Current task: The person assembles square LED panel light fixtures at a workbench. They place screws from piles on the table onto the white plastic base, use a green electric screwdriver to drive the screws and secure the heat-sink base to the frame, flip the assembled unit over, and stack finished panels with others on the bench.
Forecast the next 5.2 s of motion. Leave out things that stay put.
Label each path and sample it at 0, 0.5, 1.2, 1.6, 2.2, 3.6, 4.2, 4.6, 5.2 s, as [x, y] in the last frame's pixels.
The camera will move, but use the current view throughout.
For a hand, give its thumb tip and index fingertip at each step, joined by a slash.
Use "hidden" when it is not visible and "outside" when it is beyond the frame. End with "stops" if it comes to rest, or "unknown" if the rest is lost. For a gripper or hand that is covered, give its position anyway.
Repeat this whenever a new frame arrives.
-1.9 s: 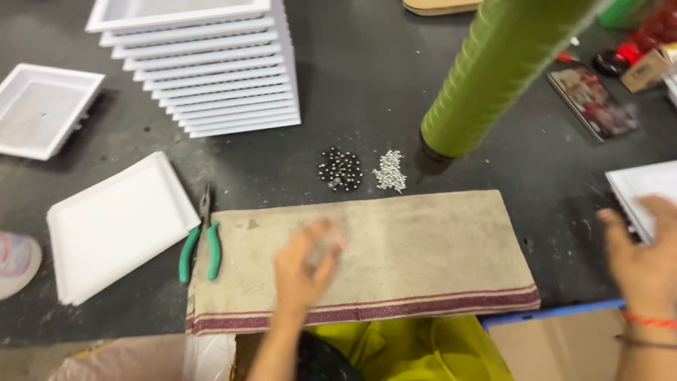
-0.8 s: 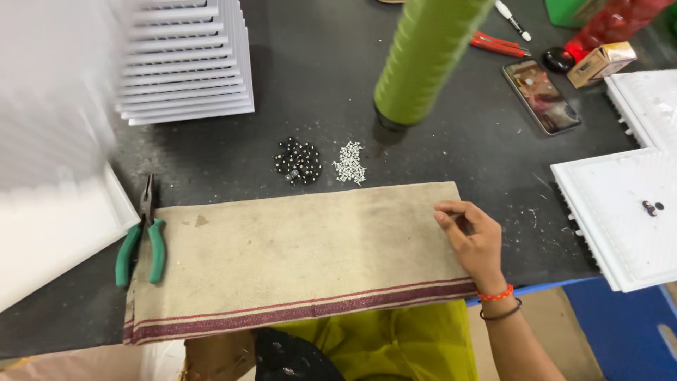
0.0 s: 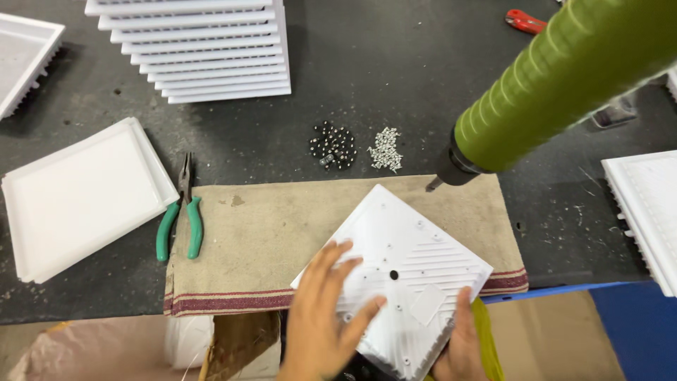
white square ribbed panel housing: [394, 280] [357, 251] [362, 235] stops
green electric screwdriver: [555, 85] [555, 85] [507, 44] [534, 132] [488, 158] [479, 159] [477, 151] [465, 153] [480, 156]
left hand: [388, 304]/[361, 263] [330, 234]/[336, 212] [314, 214]/[334, 190] [323, 138]/[324, 129] [322, 157]/[317, 152] [312, 139]/[314, 131] stops
right hand: [464, 295]/[429, 283] [364, 353]/[344, 352] [565, 45]/[542, 13] [504, 130]/[516, 99] [421, 174]/[443, 150] [425, 167]/[450, 139] [424, 159]/[449, 132] [401, 168]/[426, 141] [432, 160]/[456, 139]

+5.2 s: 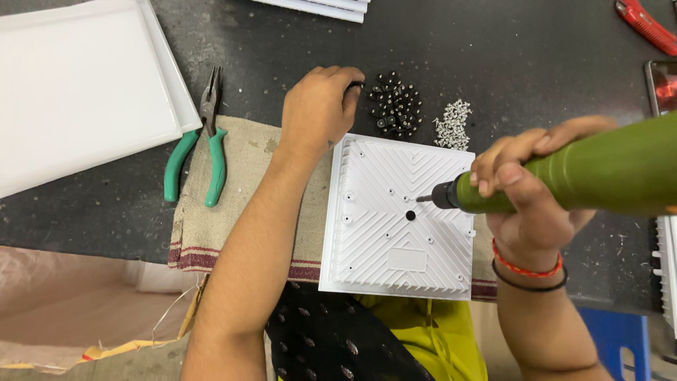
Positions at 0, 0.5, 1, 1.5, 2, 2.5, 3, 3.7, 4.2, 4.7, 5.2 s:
green electric screwdriver: [571, 173] [562, 169] [582, 184] [607, 190] [590, 195] [572, 182] [570, 178] [567, 149] [574, 162] [576, 155] [573, 156]
left hand: [354, 88]/[358, 78] [354, 89]/[359, 79] [354, 90]/[358, 81] [400, 157]/[403, 152] [393, 210]/[402, 199] [396, 208]/[399, 201] [396, 212]/[401, 202] [399, 205]/[399, 198] [400, 204]/[403, 197] stops
right hand: [512, 161]/[552, 145] [502, 162]/[549, 136] [528, 166]/[577, 142] [600, 180]/[639, 159] [559, 183]/[605, 166] [511, 169]/[559, 154] [510, 163]/[556, 150] [490, 147]/[535, 130] [518, 153]/[563, 141] [516, 145]/[559, 135] [519, 143]/[563, 135]

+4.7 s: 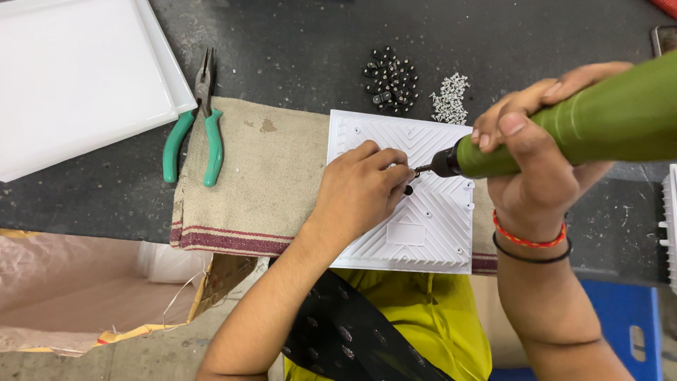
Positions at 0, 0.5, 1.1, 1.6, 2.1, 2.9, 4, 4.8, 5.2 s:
white square ribbed panel housing: [402, 193] [402, 193] [402, 193] [402, 193] [402, 193] [464, 193] [437, 199] stops
green electric screwdriver: [577, 125] [570, 127] [574, 119] [562, 127] [576, 102] outside outside stops
small black clip: [414, 173] [413, 174] [412, 174] [409, 171] [409, 171] [435, 153] hidden hidden hidden
left hand: [400, 183]/[402, 178] [405, 181]/[401, 178] [398, 180]/[402, 171] [383, 170]/[391, 162] [398, 209]/[397, 170] [366, 194]/[392, 172] [257, 250]/[344, 166] [233, 246]/[342, 166] [234, 259]/[333, 168]
right hand: [513, 113]/[556, 100] [516, 111]/[560, 100] [519, 111]/[561, 91] [505, 114]/[547, 98] [487, 107]/[533, 78] outside [491, 202]/[498, 169] [402, 342]/[382, 270] [434, 331]/[415, 277]

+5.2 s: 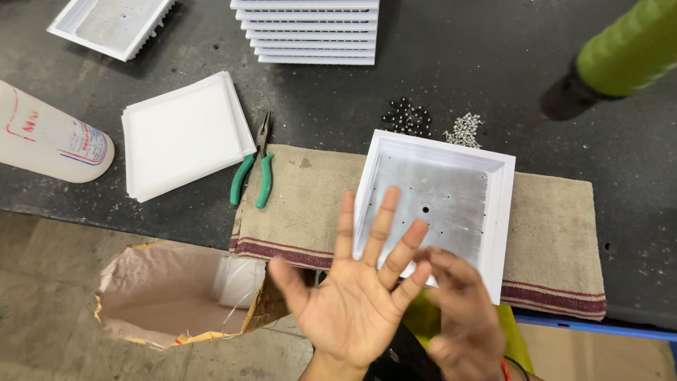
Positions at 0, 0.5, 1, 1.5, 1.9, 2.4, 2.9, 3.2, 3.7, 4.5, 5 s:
white square diffuser sheet: [188, 135] [188, 135] [188, 135] [188, 135] [188, 135] [191, 146] [306, 172] [445, 242] [416, 216] [422, 213] [414, 213]
left hand: [269, 260]/[351, 191] outside/[325, 264] unknown
right hand: [440, 343]/[423, 290] [429, 298]/[421, 276] [543, 218]/[533, 214] [541, 211]/[536, 210] [536, 212]/[532, 210] [532, 210]/[529, 208] [508, 244]/[512, 227] [476, 270]/[488, 234] [445, 249]/[443, 208] [465, 239]/[487, 199] [454, 226]/[465, 191]

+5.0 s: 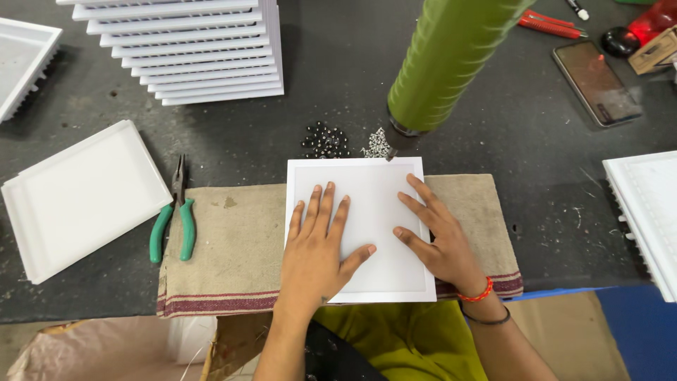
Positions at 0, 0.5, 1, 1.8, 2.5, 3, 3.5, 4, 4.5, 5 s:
white square ribbed panel housing: [358, 230] [360, 230] [357, 231] [420, 259] [399, 221] [398, 283] [381, 256] [384, 240] [397, 226] [393, 225]
green electric screwdriver: [450, 58] [450, 58] [450, 58] [450, 58] [450, 58] [450, 58] [450, 58] [450, 58] [561, 25] [595, 134]
white square diffuser sheet: [358, 229] [359, 230] [357, 232] [379, 233] [406, 234] hidden hidden hidden hidden hidden
small black clip: hidden hidden hidden hidden hidden [367, 249] [363, 232] hidden hidden hidden
small silver screw: hidden hidden hidden hidden hidden hidden hidden [404, 240] [410, 227] [417, 224]
left hand: [375, 247]/[343, 197] [337, 233]/[295, 197] [316, 233]/[291, 234] [330, 301]/[332, 266] [363, 233]/[337, 203] [348, 296]/[344, 273] [368, 276]/[342, 240] [372, 263]/[345, 225] [371, 251]/[344, 214] [374, 250]/[348, 212]
right hand: [398, 233]/[400, 197] [398, 232]/[399, 202] [405, 226]/[412, 198] [419, 267]/[420, 229] [405, 157]/[404, 147] [410, 165]/[404, 147] [444, 253]/[430, 242] [442, 243]/[423, 238] [470, 82]/[498, 25] [652, 105]/[615, 68]

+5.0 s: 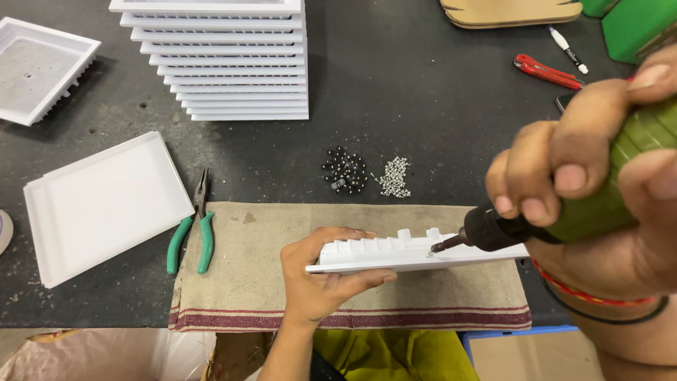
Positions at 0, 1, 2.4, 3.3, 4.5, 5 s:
white square ribbed panel housing: [421, 254] [422, 259] [315, 261] [391, 239] [406, 241] [420, 279]
green electric screwdriver: [603, 180] [597, 170] [564, 99] stops
white square diffuser sheet: hidden hidden [314, 269] [395, 252] [410, 253] hidden
left hand: [387, 276]/[363, 236] [391, 280]/[364, 241] [225, 309]/[243, 243] [358, 250]/[340, 217] [372, 254]/[344, 222] [372, 292]/[350, 256]
right hand: [669, 165]/[634, 129] [565, 173]/[582, 101] [383, 322]/[395, 265] [418, 176]/[419, 165] [397, 186]/[398, 180] [419, 182]/[419, 175]

